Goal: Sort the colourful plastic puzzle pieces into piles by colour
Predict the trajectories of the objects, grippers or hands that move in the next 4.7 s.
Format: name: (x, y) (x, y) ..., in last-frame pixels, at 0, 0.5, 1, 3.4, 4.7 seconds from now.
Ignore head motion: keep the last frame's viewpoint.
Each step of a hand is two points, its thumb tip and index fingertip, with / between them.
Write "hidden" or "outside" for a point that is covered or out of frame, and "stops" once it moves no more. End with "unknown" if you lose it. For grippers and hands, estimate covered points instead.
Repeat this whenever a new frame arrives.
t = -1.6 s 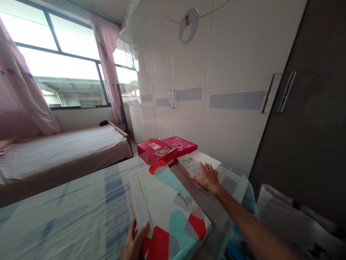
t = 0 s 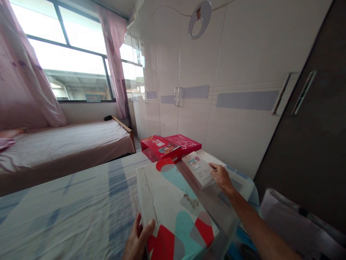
white shoebox lid with red and teal pattern: (173, 209) (173, 209) (174, 209) (200, 192) (200, 192)
white box lid with printed labels: (200, 168) (197, 170) (193, 172) (138, 209) (144, 212)
left hand: (153, 217)/(144, 209) (153, 217)/(145, 208) (152, 216)/(145, 208) (111, 210)/(123, 204) (137, 218)/(133, 198)
right hand: (213, 169)/(209, 162) (197, 177)/(204, 166) (193, 183)/(200, 167) (139, 246)/(142, 209) (211, 170)/(215, 161)

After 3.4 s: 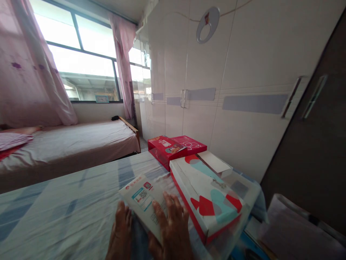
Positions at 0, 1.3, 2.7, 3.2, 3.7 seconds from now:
plain white box lid: (215, 162) (214, 161) outside outside outside
left hand: (124, 202)/(133, 198) (147, 211)/(143, 193) outside/(16, 254) unknown
right hand: (149, 238)/(152, 204) (216, 171)/(221, 162) outside/(48, 235) outside outside

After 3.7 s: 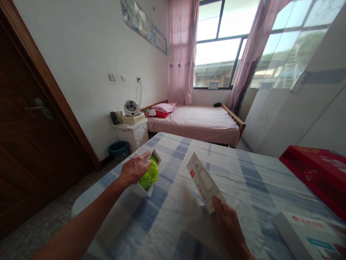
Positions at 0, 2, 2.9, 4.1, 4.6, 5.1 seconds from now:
plain white box lid: (205, 183) (168, 165) (174, 138) stops
shallow white box base: (146, 174) (166, 181) (181, 137) (182, 142) stops
bunch of green puzzle pieces: (149, 175) (170, 192) stops
left hand: (151, 160)/(152, 151) (159, 162)/(173, 163) (162, 163)/(163, 161) outside unknown
right hand: (215, 197)/(207, 205) (169, 196)/(168, 168) (175, 148)/(172, 141) (344, 251)/(341, 232) (342, 253)/(326, 241) outside

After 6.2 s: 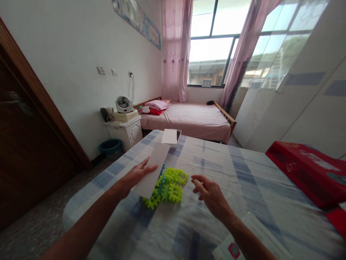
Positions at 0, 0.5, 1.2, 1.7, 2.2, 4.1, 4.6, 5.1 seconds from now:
white box lid with printed labels: (253, 242) (253, 242) (253, 242) hidden hidden hidden hidden (230, 166)
white phone box base: (152, 170) (164, 170) (154, 152) (171, 151) (190, 137) (182, 142) stops
bunch of blue puzzle pieces: (161, 181) (176, 181) (167, 180) stops
left hand: (157, 165)/(158, 163) (168, 166)/(162, 154) (146, 149)/(154, 149) (162, 147)/(170, 147) (150, 148)/(156, 151) (155, 153)/(158, 156) stops
right hand: (195, 179)/(190, 178) (179, 198)/(181, 180) (177, 173)/(181, 160) (171, 172)/(178, 148) (189, 146)/(190, 146) unknown

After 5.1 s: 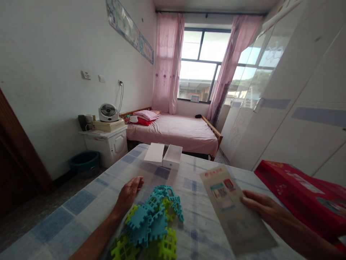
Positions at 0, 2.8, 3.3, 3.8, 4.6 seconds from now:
red shoebox base: outside outside (222, 248) (191, 189) (195, 182)
white box lid with printed labels: (236, 209) (175, 157) stops
bunch of yellow puzzle pieces: hidden (232, 245) (209, 244) (183, 192) (199, 196)
left hand: (140, 177)/(144, 179) (226, 247)/(210, 219) (201, 242)/(190, 201) (164, 195)/(164, 173) (148, 193)/(152, 186)
right hand: (237, 190)/(225, 188) outside unknown

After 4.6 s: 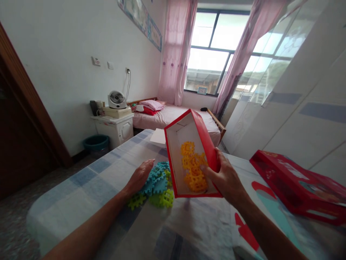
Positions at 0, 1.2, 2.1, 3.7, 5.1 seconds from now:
white shoebox lid with red and teal pattern: (261, 217) (261, 217) (261, 217) (261, 217) (271, 203)
red shoebox base: (192, 155) (165, 143) (170, 135) (198, 149) (198, 149)
bunch of yellow puzzle pieces: (194, 167) (169, 178) (171, 186) stops
left hand: (153, 161)/(156, 159) (152, 162)/(158, 162) (151, 162)/(156, 162) (152, 163)/(155, 164) (241, 226)/(238, 207)
right hand: (204, 164)/(215, 147) (173, 171)/(187, 144) (179, 169)/(198, 142) unknown

